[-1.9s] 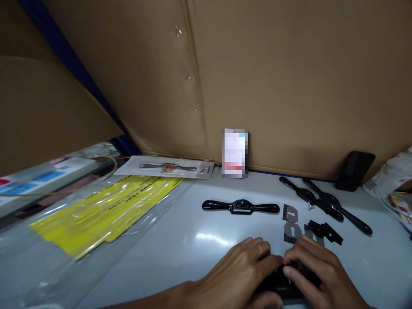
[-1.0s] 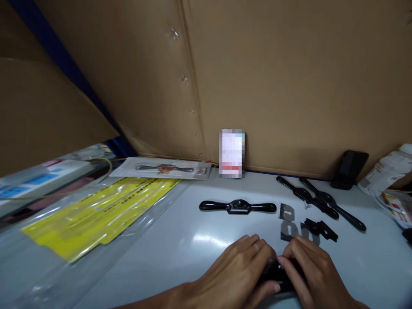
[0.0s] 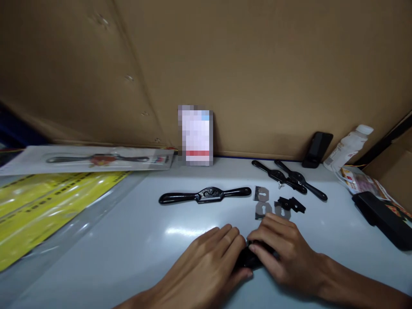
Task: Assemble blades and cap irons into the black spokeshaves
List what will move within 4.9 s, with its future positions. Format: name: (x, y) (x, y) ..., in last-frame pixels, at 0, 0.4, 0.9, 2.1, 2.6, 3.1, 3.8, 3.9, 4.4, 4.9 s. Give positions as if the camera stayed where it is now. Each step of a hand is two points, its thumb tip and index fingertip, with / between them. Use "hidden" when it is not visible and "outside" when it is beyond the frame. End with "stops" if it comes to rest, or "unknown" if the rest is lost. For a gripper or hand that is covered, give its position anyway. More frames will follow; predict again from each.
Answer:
left hand: (247, 258)/(243, 255) (245, 259)/(245, 249) (245, 256)/(252, 238) (246, 257)/(252, 236) (244, 255)/(250, 237) (242, 255)/(248, 238) (244, 255)/(250, 238) (243, 255)/(249, 238) (244, 256)/(250, 239) (247, 259)/(250, 243)
right hand: (253, 241)/(247, 250) (253, 234)/(256, 247) (258, 253)/(263, 261) (259, 251)/(257, 254) (263, 249)/(263, 231) (260, 262)/(253, 232) (264, 255)/(260, 255) (265, 258)/(254, 251) (266, 256)/(261, 259) (262, 252)/(254, 246)

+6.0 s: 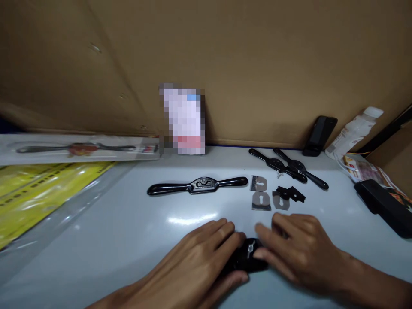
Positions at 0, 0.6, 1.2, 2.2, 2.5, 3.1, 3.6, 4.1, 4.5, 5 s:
black spokeshave with blade fitted: (248, 256) (245, 244) (244, 235) (257, 262) (259, 275) (240, 239) (220, 205) (223, 197) (220, 196) (235, 169)
black spokeshave body: (203, 185) (203, 185) (203, 185) (203, 185) (206, 184) (246, 185) (257, 186) (279, 188) (282, 182) (273, 210)
slotted steel blade: (261, 201) (261, 201) (261, 201) (261, 201) (261, 201) (261, 201) (268, 202) (289, 208) stops
silver thumb screw: (250, 249) (246, 236) (244, 228) (262, 260) (264, 273) (245, 236) (223, 199) (228, 191) (218, 193) (234, 164)
left hand: (243, 262)/(242, 252) (228, 236)/(243, 221) (231, 245)/(250, 221) (249, 290)/(271, 279) (235, 305)/(272, 299) (238, 258)/(255, 247) (226, 213)/(238, 205) (217, 209)/(233, 205) (214, 205)/(232, 191) (206, 204)/(225, 176)
right hand: (262, 243)/(258, 235) (258, 248)/(266, 235) (258, 244)/(263, 229) (255, 216)/(245, 187) (241, 216)/(235, 185) (264, 198)/(259, 179) (265, 204)/(263, 197) (296, 197)/(289, 192) (291, 189)/(290, 192) (288, 218)/(301, 221)

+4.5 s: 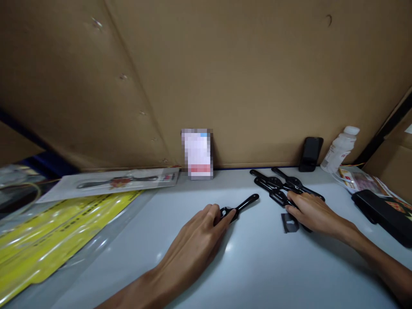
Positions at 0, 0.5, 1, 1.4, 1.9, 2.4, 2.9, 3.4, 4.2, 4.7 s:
black spokeshave with blade fitted: (225, 215) (237, 188) stops
black spokeshave body: (280, 197) (270, 222) (234, 244) (232, 243) (249, 257) (252, 263) (249, 263) (248, 261) (247, 257) (247, 255)
slotted steel blade: (290, 223) (290, 223) (290, 223) (290, 224) (285, 211) (255, 247) (252, 260) (249, 258) (247, 255) (246, 252)
black cap iron: (316, 214) (316, 214) (316, 214) (316, 214) (316, 214) (316, 214) (316, 214) (316, 214) (316, 214) (305, 209)
silver thumb screw: (224, 212) (236, 184) stops
left hand: (220, 223)/(236, 210) (214, 222)/(229, 196) (238, 250)/(248, 234) (225, 247)/(238, 238) (241, 262)/(253, 249) (244, 266)/(241, 264) (244, 268)/(254, 248) (247, 275)/(239, 260) unknown
right hand: (290, 204)/(290, 207) (285, 230)/(296, 232) (279, 207)/(276, 211) (294, 229)/(289, 221) (284, 218)/(281, 206) (249, 242)/(250, 236) (268, 217)/(258, 220) (257, 275)/(255, 247) (308, 197)/(317, 204) (297, 212)/(306, 218)

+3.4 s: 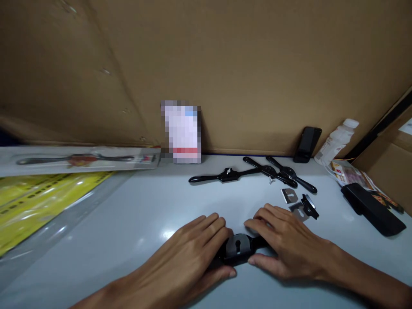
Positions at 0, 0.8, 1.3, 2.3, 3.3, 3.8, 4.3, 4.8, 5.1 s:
black spokeshave body: (237, 251) (236, 246) (236, 244) (238, 246) hidden (238, 246) (238, 244) (237, 238) (235, 241)
black cap iron: (308, 204) (308, 204) (298, 200) (239, 241) hidden (238, 244) (238, 243) (235, 237) (233, 240)
silver thumb screw: hidden hidden hidden hidden (271, 192) (239, 233) (235, 233) hidden hidden
right hand: (246, 264)/(244, 236) (301, 188)/(310, 195) (290, 203)/(299, 209) (243, 239)/(244, 244) (269, 195)/(267, 194) (241, 231)/(234, 236) (234, 231)/(229, 238) (239, 226)/(233, 235) (234, 234)/(231, 241)

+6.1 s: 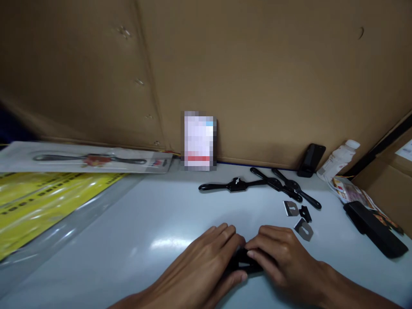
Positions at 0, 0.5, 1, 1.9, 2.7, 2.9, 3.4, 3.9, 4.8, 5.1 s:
left hand: (239, 268)/(243, 256) (239, 271)/(245, 250) (243, 263)/(243, 258) (243, 265)/(243, 260) (240, 262)/(234, 267) (239, 261)/(234, 271) (240, 268)/(243, 249) (242, 264)/(243, 256) (245, 261)/(244, 251) (245, 260)/(243, 248)
right hand: (249, 250)/(241, 259) (246, 254)/(248, 257) (248, 242)/(255, 254) (256, 264)/(249, 270) (255, 256)/(249, 256) (264, 244)/(248, 236) (264, 244)/(253, 254) (267, 250)/(255, 261) (265, 251)/(252, 259) (266, 249)/(251, 254)

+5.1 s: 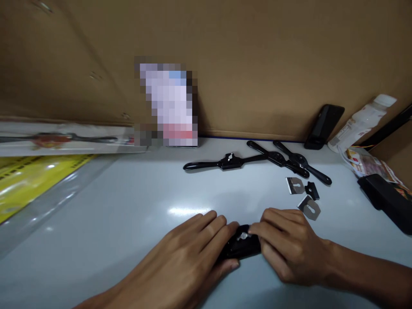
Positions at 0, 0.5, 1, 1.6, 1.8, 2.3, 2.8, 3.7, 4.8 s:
left hand: (237, 249)/(239, 231) (237, 249)/(239, 238) (235, 248)/(238, 237) (233, 249)/(233, 244) (233, 248)/(230, 249) (231, 247)/(228, 257) (234, 247)/(228, 256) (233, 256)/(238, 238) (232, 251)/(227, 256)
right hand: (264, 235)/(247, 239) (262, 228)/(251, 237) (263, 241)/(237, 233) (264, 235)/(252, 245) (264, 229)/(250, 235) (264, 239)/(247, 248) (264, 228)/(254, 236) (263, 232)/(252, 240) (264, 231)/(252, 239)

